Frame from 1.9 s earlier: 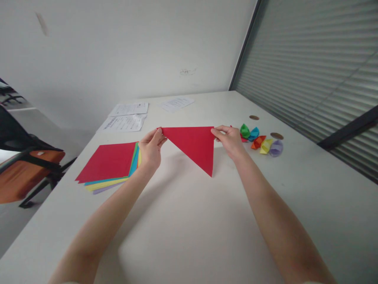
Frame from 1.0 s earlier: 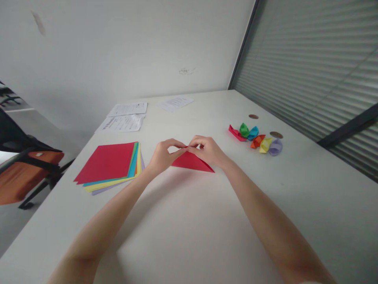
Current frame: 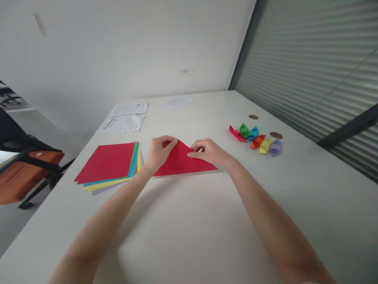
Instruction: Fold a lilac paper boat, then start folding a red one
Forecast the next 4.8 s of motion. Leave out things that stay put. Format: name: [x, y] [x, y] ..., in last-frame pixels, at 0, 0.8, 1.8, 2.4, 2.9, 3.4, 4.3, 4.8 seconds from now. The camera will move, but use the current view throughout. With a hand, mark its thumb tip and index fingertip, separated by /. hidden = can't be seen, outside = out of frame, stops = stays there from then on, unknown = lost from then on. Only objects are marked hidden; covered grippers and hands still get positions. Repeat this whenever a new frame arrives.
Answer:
red paper folded into a triangle: [181, 162] [180, 166] [185, 169] stops
left hand: [178, 141]/[178, 144] [174, 145]/[176, 148] [182, 149]/[184, 151] stops
right hand: [187, 154]/[188, 154] [190, 161]/[196, 164] [185, 150]/[184, 152] stops

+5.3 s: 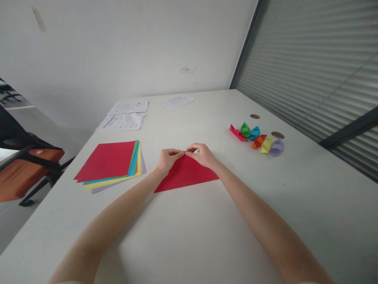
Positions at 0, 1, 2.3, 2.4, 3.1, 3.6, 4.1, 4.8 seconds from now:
red paper folded into a triangle: [186, 173] [191, 175] [189, 176] [190, 176] [197, 180] [199, 180] [196, 179] [193, 179]
left hand: [185, 152]/[183, 153] [184, 161]/[186, 161] [191, 179]/[186, 169] [191, 179]/[187, 169] [193, 181]/[188, 170] [195, 181]/[189, 171] [195, 182]/[190, 171] [197, 187]/[187, 169]
right hand: [186, 153]/[185, 154] [189, 156]/[188, 158] [193, 192]/[189, 183] [192, 199]/[189, 183] [197, 216]/[202, 192] [222, 208]/[225, 196] [194, 214]/[196, 190] [208, 198]/[206, 190]

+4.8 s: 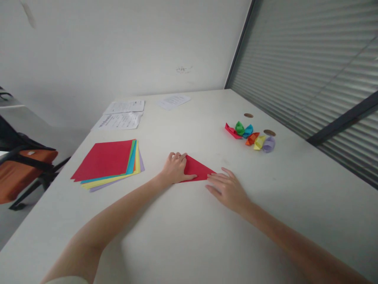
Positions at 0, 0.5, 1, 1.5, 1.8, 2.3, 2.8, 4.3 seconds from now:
red paper folded into a triangle: [193, 169] [188, 170] [187, 169] [189, 173] [179, 169] [180, 172] [181, 174] [181, 175]
left hand: [196, 176]/[187, 161] [193, 175]/[185, 161] [193, 173]/[185, 159] [187, 168]/[184, 161] [204, 196]/[198, 182] [211, 219]/[201, 184] [203, 217]/[190, 186] [187, 227]/[177, 189]
right hand: [206, 184]/[205, 178] [188, 156]/[183, 157] [186, 156]/[182, 156] [187, 156]/[181, 158] [187, 158]/[181, 159] stops

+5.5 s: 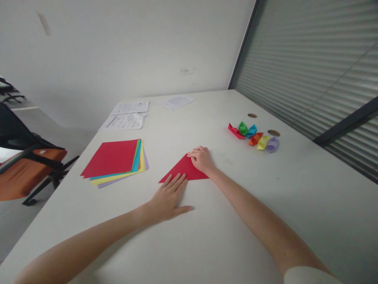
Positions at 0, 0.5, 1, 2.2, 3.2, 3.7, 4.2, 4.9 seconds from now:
red paper folded into a triangle: [187, 170] [187, 171] [187, 166] [190, 168] [194, 167] [195, 166] [196, 169] [191, 170]
left hand: [191, 210]/[188, 180] [171, 203]/[167, 184] [197, 201]/[197, 179] [185, 178]/[187, 169] [195, 175]/[195, 159] [193, 176]/[193, 159] [194, 177]/[194, 160] [195, 179]/[193, 161]
right hand: [192, 155]/[187, 158] [192, 155]/[187, 158] [193, 155]/[188, 157] [194, 154]/[188, 157] [198, 149]/[191, 151] [192, 193]/[191, 179] [209, 194]/[210, 180] [193, 152]/[188, 149]

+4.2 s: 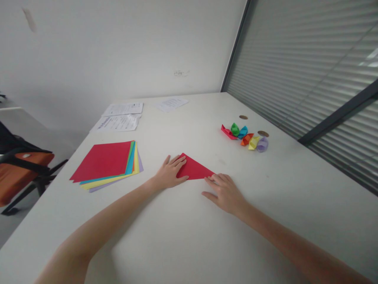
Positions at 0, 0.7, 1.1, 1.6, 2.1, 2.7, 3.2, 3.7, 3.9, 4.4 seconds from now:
red paper folded into a triangle: [190, 169] [186, 171] [183, 171] [180, 168] [180, 171] [179, 172] [180, 168] [182, 167] [184, 163] [187, 162]
left hand: [189, 177]/[188, 161] [189, 179]/[188, 161] [184, 176]/[186, 161] [198, 196]/[192, 184] [171, 200]/[163, 187] [167, 199]/[161, 187] [193, 196]/[190, 183] [202, 200]/[194, 180] [195, 191]/[191, 175] [192, 186]/[190, 174]
right hand: [203, 193]/[204, 180] [187, 153]/[182, 150] [186, 159]/[179, 156] [188, 159]/[181, 155] [187, 159]/[181, 156] [186, 159]/[181, 156] [187, 159]/[181, 156] [189, 154]/[185, 152] [187, 167]/[190, 167] [195, 181]/[196, 183]

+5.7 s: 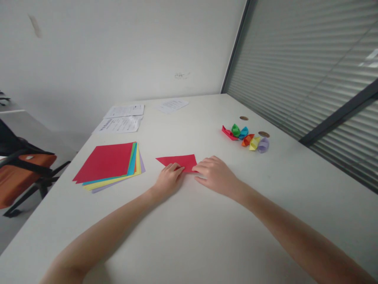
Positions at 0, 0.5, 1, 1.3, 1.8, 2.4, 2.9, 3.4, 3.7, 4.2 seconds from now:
red paper folded into a triangle: [186, 163] [195, 169] [194, 169] [192, 169] [197, 171] [192, 171] stops
left hand: [182, 174]/[186, 169] [193, 185]/[193, 181] [193, 193]/[192, 180] [193, 193]/[192, 177] [194, 200]/[195, 181] [193, 204]/[196, 179] [193, 201]/[196, 179] stops
right hand: [197, 176]/[194, 173] [204, 171]/[201, 172] [198, 163]/[195, 163] [195, 162]/[196, 163] [196, 163]/[199, 168] [190, 160]/[192, 162] [185, 159]/[191, 160] [182, 160]/[186, 162] [180, 160]/[182, 163] [182, 158]/[184, 161]

